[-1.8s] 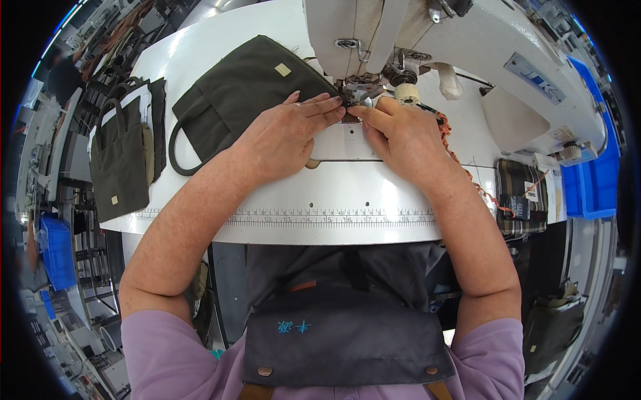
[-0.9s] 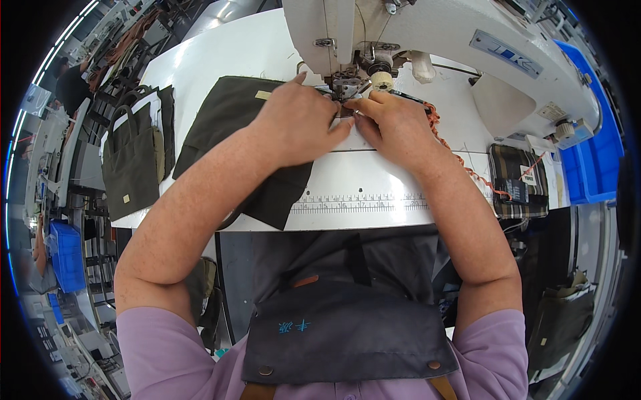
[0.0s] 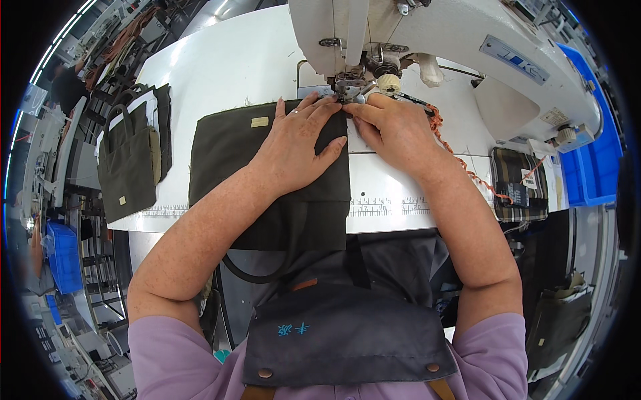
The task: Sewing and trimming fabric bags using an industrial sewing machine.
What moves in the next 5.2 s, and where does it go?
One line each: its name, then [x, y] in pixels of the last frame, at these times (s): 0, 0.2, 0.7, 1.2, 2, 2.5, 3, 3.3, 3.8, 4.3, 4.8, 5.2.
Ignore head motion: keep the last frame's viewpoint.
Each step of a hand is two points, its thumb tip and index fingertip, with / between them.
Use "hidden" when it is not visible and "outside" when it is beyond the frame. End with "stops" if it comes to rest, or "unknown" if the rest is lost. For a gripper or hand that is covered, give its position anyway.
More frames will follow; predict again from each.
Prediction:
dark olive bag panel with handle and lining: [268, 175] [269, 175] [269, 168] [272, 164] [274, 160] [277, 159] [272, 165] [269, 162] [268, 119] [270, 115] stops
metal thread snips on orange cord: [409, 98] [409, 98] [409, 98] [402, 104] [393, 152] [370, 162] [374, 167] [368, 158] [364, 132] [365, 144] [365, 145] [364, 139]
left hand: [337, 140]/[335, 104] [338, 139]/[335, 106] [327, 162]/[340, 139] [320, 176]/[331, 161] [316, 175]/[322, 162] [314, 172]/[318, 165] [334, 206]/[343, 155] [334, 199]/[344, 150] [324, 138]/[337, 115] [314, 132]/[336, 124] [331, 147]/[336, 128] [345, 159]/[338, 125]
right hand: [358, 120]/[351, 111] [359, 118]/[352, 111] [363, 117]/[360, 112] [389, 99]/[389, 90] [368, 138]/[363, 123] [357, 144]/[349, 138] [371, 163]/[363, 152] [369, 161]/[358, 145] [370, 141]/[358, 114] [359, 152]/[352, 139] [361, 154]/[354, 138] [364, 153]/[354, 128]

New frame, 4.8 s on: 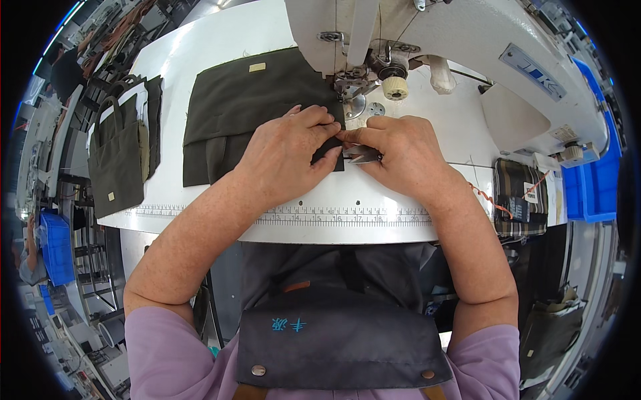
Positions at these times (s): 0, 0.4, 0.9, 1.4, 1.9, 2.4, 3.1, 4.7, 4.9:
dark olive bag panel with handle and lining: [260, 113] [261, 111] [260, 91] [254, 97] [254, 174] [134, 265] [158, 270] [145, 285] [150, 288]
metal thread snips on orange cord: [363, 154] [367, 153] [366, 143] [372, 126] [378, 109] [399, 103] [375, 116] [404, 101] [404, 99]
left hand: [326, 149]/[333, 129] [341, 163]/[335, 126] [335, 126]/[328, 99] [336, 152]/[320, 111] [256, 278]/[258, 238] [97, 332]/[96, 317] [128, 317]/[134, 305] [119, 320]/[126, 313] [124, 321]/[131, 313]
right hand: [358, 158]/[352, 140] [361, 157]/[351, 129] [366, 145]/[354, 112] [370, 134]/[361, 110] [376, 117]/[369, 96] [391, 107]/[384, 92] [368, 123]/[359, 105] [396, 103]/[385, 86] [398, 102]/[386, 86]

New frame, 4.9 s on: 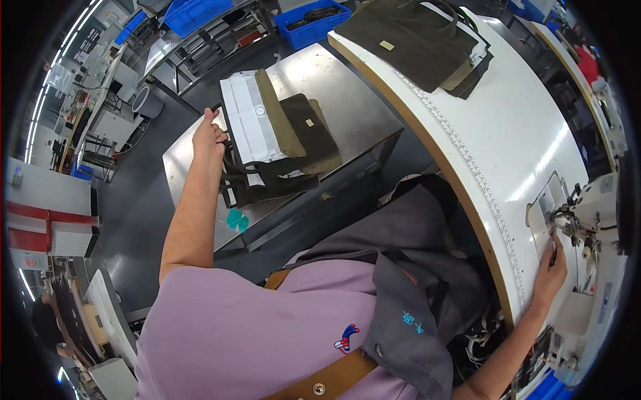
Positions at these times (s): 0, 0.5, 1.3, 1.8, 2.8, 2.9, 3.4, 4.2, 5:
dark olive bag panel with handle and lining: [260, 118] [292, 137] [289, 104] stops
dark olive bag panel with handle and lining: [411, 40] [411, 40] [411, 40] [403, 47] [486, 182] [483, 187] [477, 191] [473, 173] [491, 196]
metal thread snips on orange cord: [553, 251] [554, 255] [555, 267] [556, 279] [554, 266] [555, 266] [559, 263] [531, 212] [535, 239]
left hand: [206, 106]/[218, 110] [247, 129]/[248, 127] [335, 46]/[332, 34] [458, 38]/[440, 19] [559, 159]/[538, 135] [539, 187]/[542, 161] [499, 243]/[524, 217] [523, 227]/[527, 223] [527, 226]/[526, 219]
right hand: [551, 248]/[554, 234] [552, 251]/[555, 239] [553, 261]/[561, 253] [555, 276]/[566, 274] [553, 262]/[561, 256] [553, 260]/[560, 255] [556, 260]/[565, 257] [542, 242]/[544, 235] [537, 251]/[538, 248]

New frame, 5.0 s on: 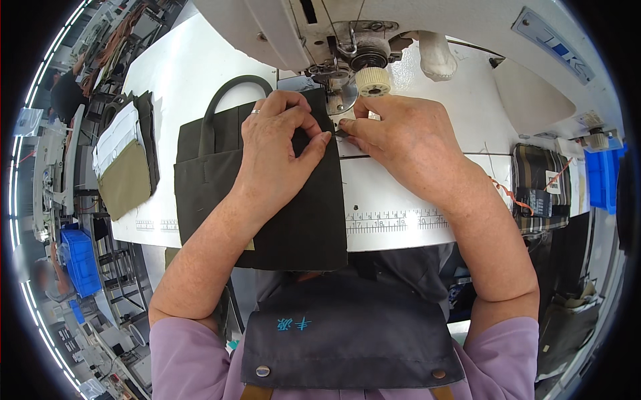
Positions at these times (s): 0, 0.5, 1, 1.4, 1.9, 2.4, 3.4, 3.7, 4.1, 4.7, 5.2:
dark olive bag panel with handle and lining: [260, 182] [258, 186] [261, 186] [260, 186] [260, 186] [260, 186] [259, 149] [259, 147] [260, 146] [259, 140] [258, 138]
metal thread snips on orange cord: [346, 134] [344, 133] [347, 134] [348, 135] [364, 157] [355, 156] [364, 126] [372, 113] [359, 121] [361, 117] [425, 63]
left hand: [321, 139]/[311, 136] [319, 137]/[310, 138] [320, 132]/[314, 126] [334, 186]/[327, 132] [332, 181]/[324, 131] [327, 178]/[324, 129] [325, 131]/[321, 90] [329, 130]/[320, 89] [329, 129]/[321, 89] stops
right hand: [366, 136]/[365, 131] [358, 135]/[366, 130] [353, 142]/[357, 131] [353, 141]/[355, 128] [361, 158]/[345, 132] [362, 154]/[343, 132] [371, 132]/[346, 101] [369, 121]/[351, 95] [363, 121]/[343, 97] [361, 119]/[348, 94] [395, 46]/[385, 52]

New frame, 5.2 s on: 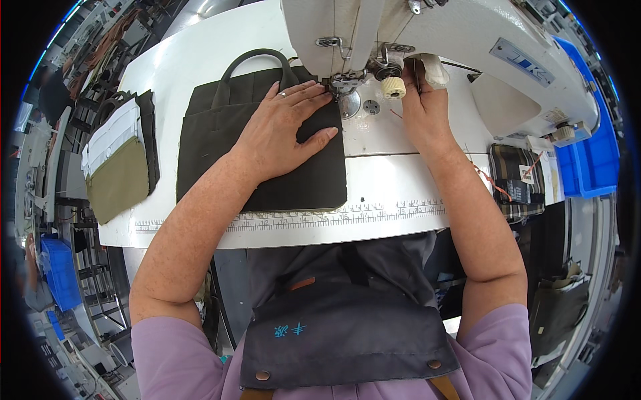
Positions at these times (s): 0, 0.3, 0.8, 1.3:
metal thread snips on orange cord: [417, 78] [413, 71] [399, 94] [370, 104]
left hand: [330, 130]/[324, 94] [328, 132]/[324, 95] [327, 132]/[324, 95] [331, 145]/[318, 123]
right hand: [394, 63]/[383, 68] [389, 60]/[376, 63] [369, 85]/[368, 94] [362, 109]/[369, 94]

